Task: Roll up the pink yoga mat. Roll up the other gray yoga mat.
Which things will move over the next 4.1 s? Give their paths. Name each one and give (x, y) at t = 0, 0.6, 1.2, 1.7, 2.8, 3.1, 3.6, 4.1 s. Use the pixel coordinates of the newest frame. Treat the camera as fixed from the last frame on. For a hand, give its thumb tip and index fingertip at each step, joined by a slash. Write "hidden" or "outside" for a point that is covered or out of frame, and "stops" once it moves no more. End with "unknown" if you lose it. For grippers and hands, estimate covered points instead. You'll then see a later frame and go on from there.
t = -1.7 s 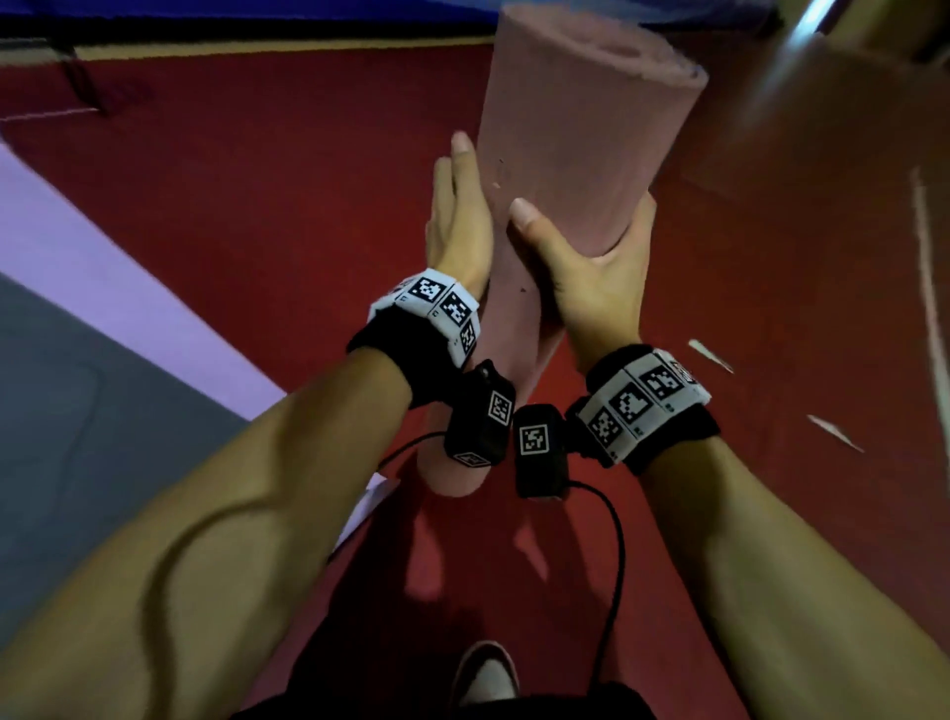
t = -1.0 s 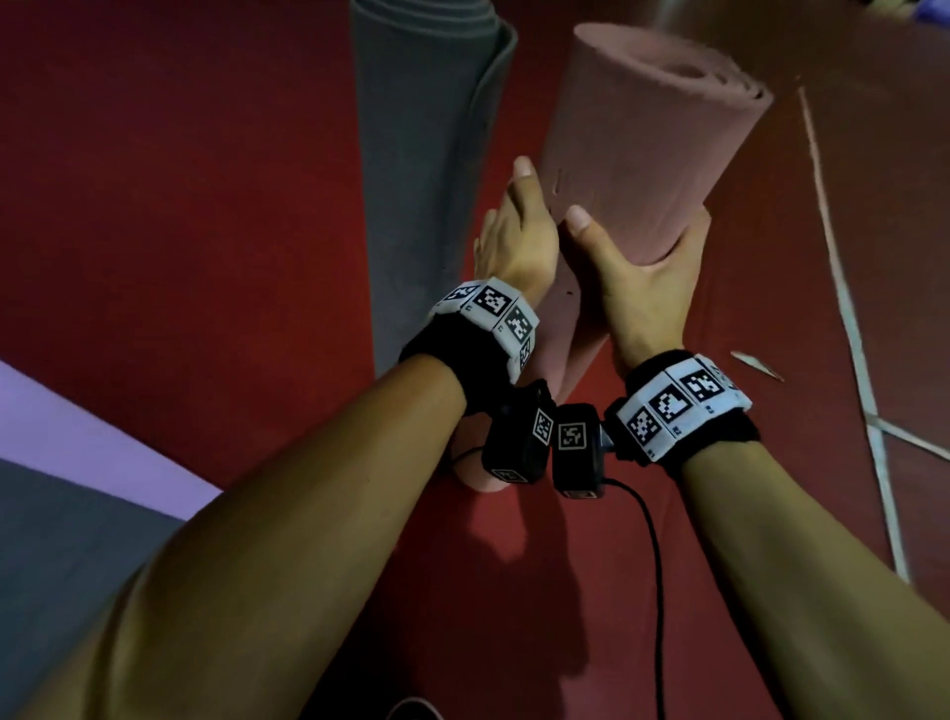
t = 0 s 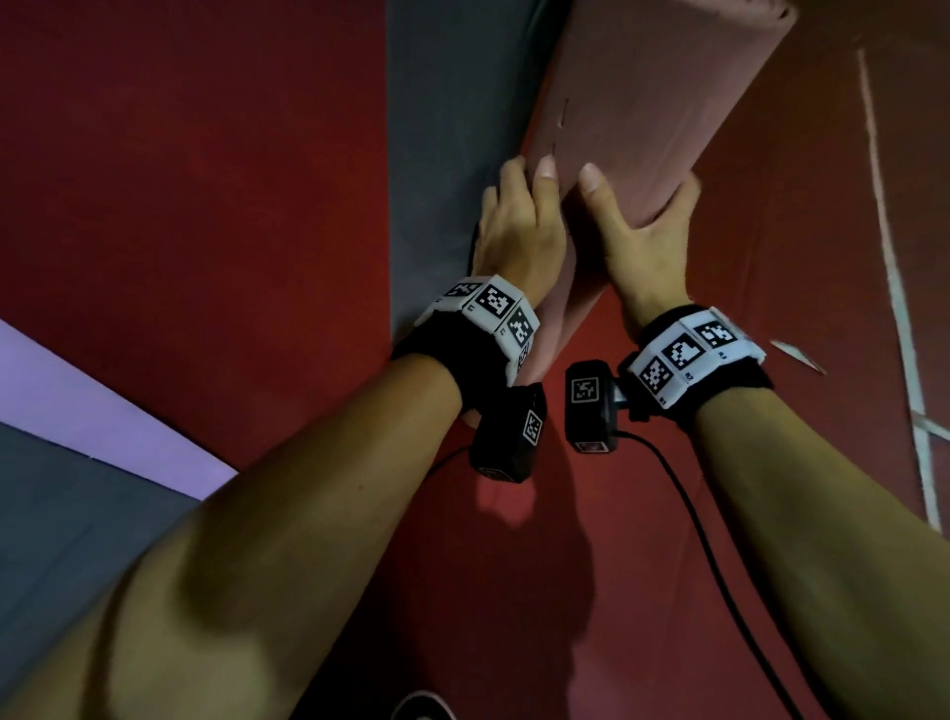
pink rolled yoga mat: (609, 156) (598, 166) (350, 513) stops
gray yoga mat with line pattern: (59, 512) (59, 512) (59, 512) (59, 512) (59, 512) outside outside outside
left hand: (544, 163)/(539, 165) (537, 193)/(525, 204) (188, 208)/(243, 241) outside outside outside outside outside
right hand: (580, 176)/(661, 165) (578, 219)/(640, 211) (301, 184)/(384, 196) unknown

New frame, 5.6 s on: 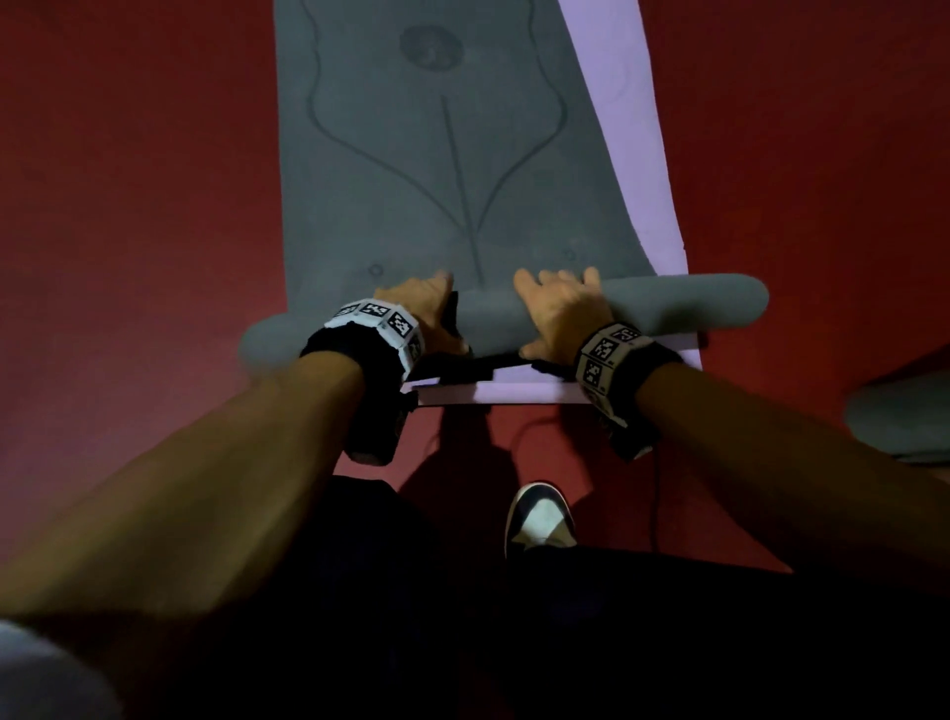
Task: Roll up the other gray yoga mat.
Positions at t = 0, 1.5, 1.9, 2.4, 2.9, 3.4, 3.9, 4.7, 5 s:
gray yoga mat with line pattern: (460, 178) (463, 162) (466, 163) (468, 159) (447, 158) (429, 158) (425, 159) (411, 163) (413, 164)
left hand: (466, 351)/(443, 304) (508, 317)/(495, 283) (488, 341)/(479, 312) (494, 350)/(478, 314) (464, 336)/(459, 314) (455, 349)/(453, 323) (446, 351)/(441, 311) (415, 375)/(418, 334) (412, 362)/(417, 313)
right hand: (529, 362)/(530, 295) (514, 331)/(538, 299) (518, 355)/(529, 310) (534, 370)/(531, 309) (503, 353)/(498, 302) (485, 364)/(486, 326) (476, 360)/(475, 325) (458, 366)/(455, 314) (464, 364)/(458, 326)

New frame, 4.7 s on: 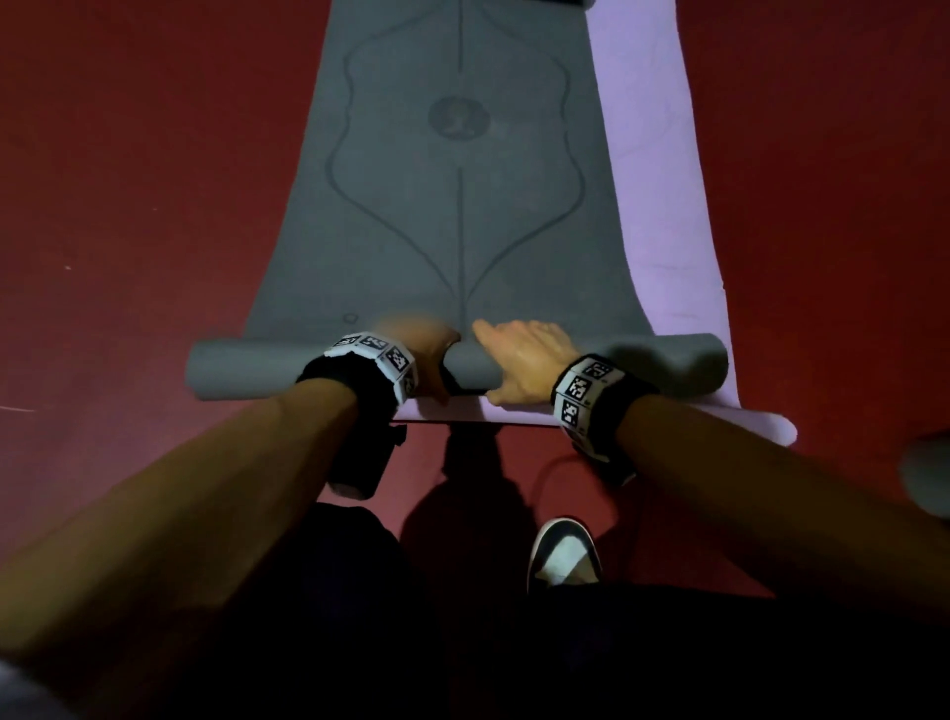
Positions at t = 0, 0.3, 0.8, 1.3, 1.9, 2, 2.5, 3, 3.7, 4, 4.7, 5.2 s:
gray yoga mat with line pattern: (460, 205) (463, 205) (465, 217) (465, 221) (464, 222) (457, 217) (460, 216) (459, 219) stops
left hand: (447, 401)/(453, 361) (445, 389)/(453, 341) (446, 395)/(456, 343) (451, 396)/(464, 337) (452, 401)/(461, 347) (443, 403)/(451, 350) (457, 405)/(462, 355) (443, 403)/(455, 349) (435, 402)/(446, 360) (451, 410)/(457, 344) (443, 412)/(453, 360) (447, 411)/(461, 349)
right hand: (490, 395)/(489, 343) (496, 393)/(492, 355) (497, 398)/(495, 361) (503, 398)/(500, 365) (497, 400)/(490, 356) (484, 407)/(486, 349) (485, 402)/(484, 346) (480, 408)/(480, 355) (477, 422)/(484, 348) (491, 407)/(486, 359) (472, 416)/(470, 358) (470, 419)/(459, 351)

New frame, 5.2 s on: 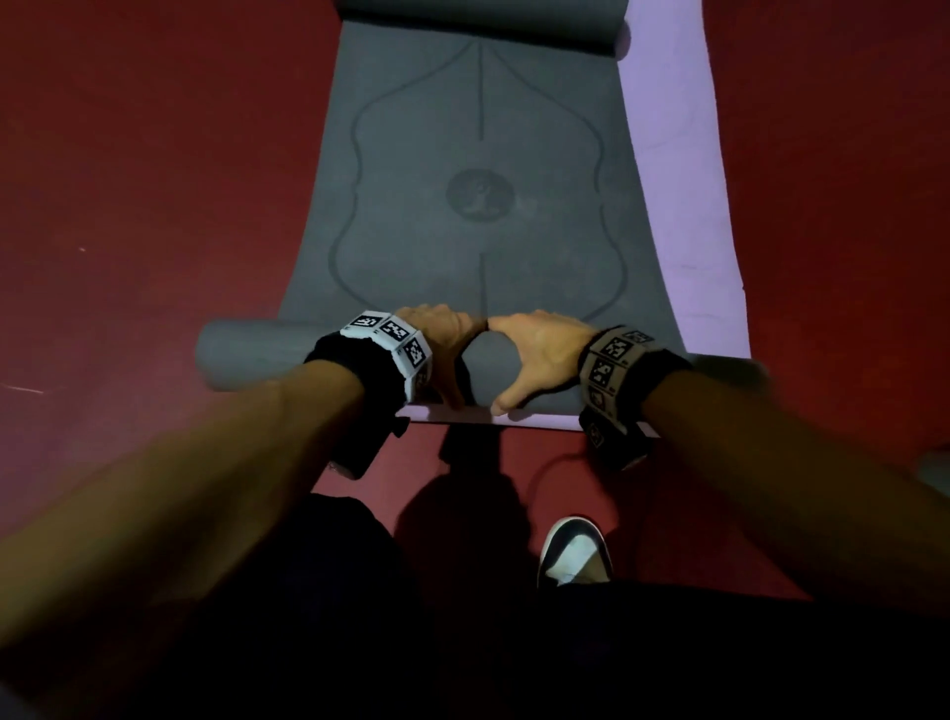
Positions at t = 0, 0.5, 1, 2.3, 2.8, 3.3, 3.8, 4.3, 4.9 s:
gray yoga mat with line pattern: (481, 215) (480, 219) (482, 218) (478, 225) (480, 223) (484, 222) (486, 227) (484, 234) (486, 237)
left hand: (464, 405)/(479, 343) (457, 412)/(474, 339) (466, 414)/(481, 338) (461, 408)/(474, 343) (469, 406)/(476, 330) (467, 411)/(486, 327) (472, 417)/(477, 334) stops
right hand: (489, 415)/(478, 345) (510, 412)/(502, 348) (497, 411)/(494, 346) (485, 419)/(492, 345) (483, 404)/(484, 331) (507, 406)/(499, 338) (507, 406)/(491, 339) (503, 422)/(505, 349) (515, 424)/(507, 353)

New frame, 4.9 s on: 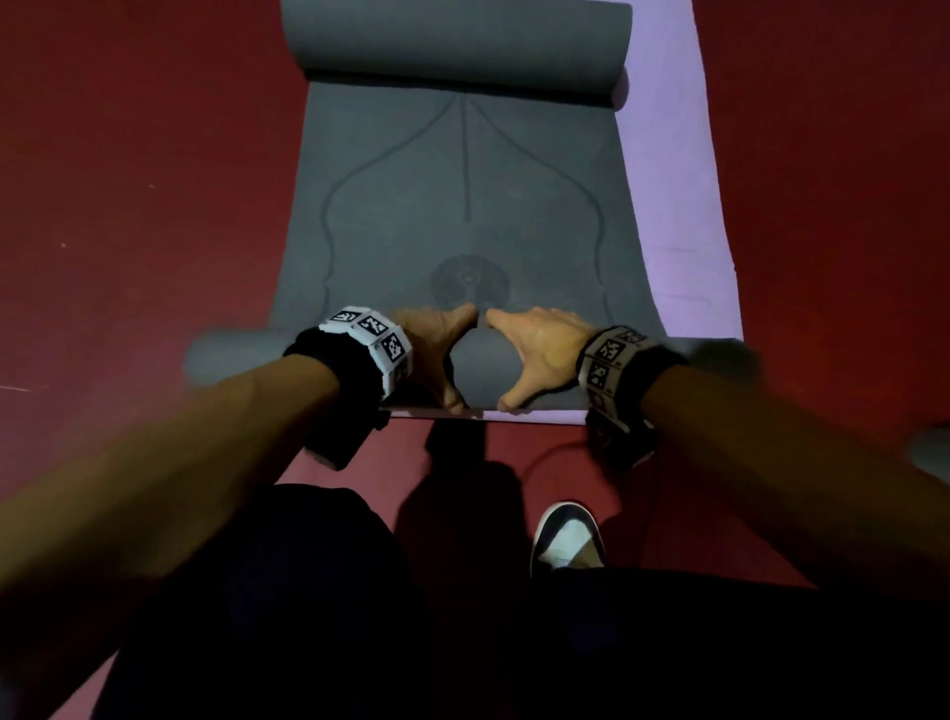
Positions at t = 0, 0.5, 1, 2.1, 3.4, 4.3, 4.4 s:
gray yoga mat with line pattern: (468, 220) (466, 226) (461, 226) (462, 239) (465, 256) stops
left hand: (457, 409)/(470, 337) (452, 404)/(469, 346) (445, 403)/(458, 349) (447, 419)/(479, 359) (446, 423)/(476, 361) (453, 422)/(473, 339) (445, 426)/(463, 361)
right hand: (502, 409)/(493, 338) (508, 411)/(498, 341) (487, 418)/(483, 337) (472, 434)/(476, 344) (493, 431)/(489, 353) (483, 431)/(481, 331) (484, 435)/(492, 352)

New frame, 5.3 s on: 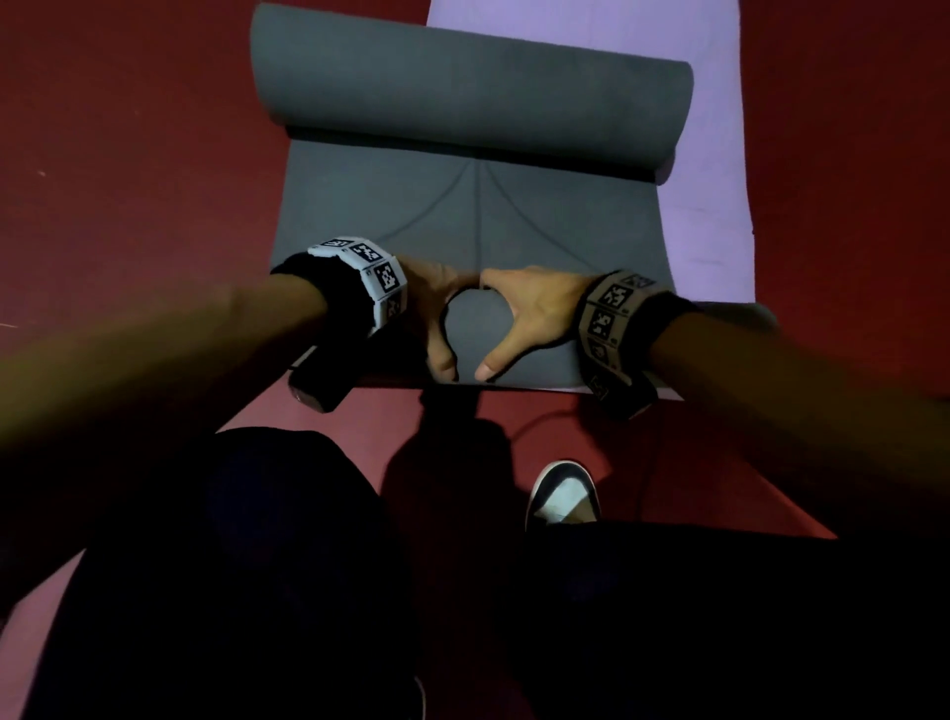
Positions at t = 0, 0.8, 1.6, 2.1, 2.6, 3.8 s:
gray yoga mat with line pattern: (478, 215) (475, 221) (476, 238) (484, 247) (484, 245) (479, 264)
left hand: (450, 370)/(486, 309) (457, 375)/(479, 315) (444, 381)/(473, 316) (456, 382)/(475, 296) (466, 379)/(495, 283) (448, 380)/(470, 297)
right hand: (479, 376)/(477, 308) (494, 383)/(487, 310) (489, 375)/(486, 311) (491, 368)/(487, 310) (497, 369)/(500, 293) (491, 371)/(498, 302)

